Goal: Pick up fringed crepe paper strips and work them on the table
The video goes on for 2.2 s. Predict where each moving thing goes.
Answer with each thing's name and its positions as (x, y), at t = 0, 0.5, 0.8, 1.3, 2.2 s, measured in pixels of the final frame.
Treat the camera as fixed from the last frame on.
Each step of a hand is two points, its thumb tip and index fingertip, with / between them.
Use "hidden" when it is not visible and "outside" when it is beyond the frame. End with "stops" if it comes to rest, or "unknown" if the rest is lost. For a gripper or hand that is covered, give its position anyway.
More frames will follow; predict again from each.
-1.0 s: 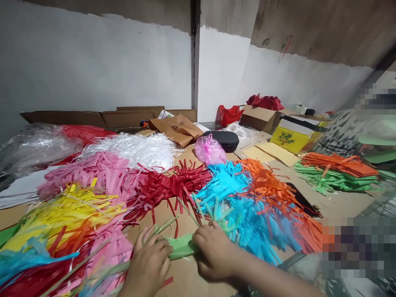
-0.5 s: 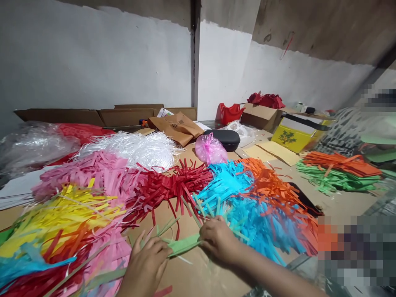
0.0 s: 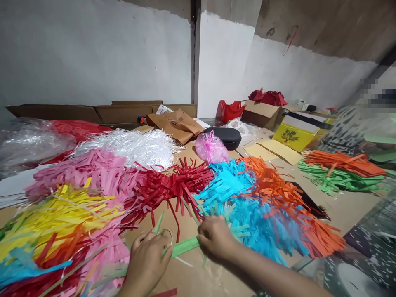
left hand: (167, 246)/(169, 250) (175, 252)/(178, 250) (170, 252)/(172, 257) (169, 245)/(166, 252) (174, 248)/(176, 252)

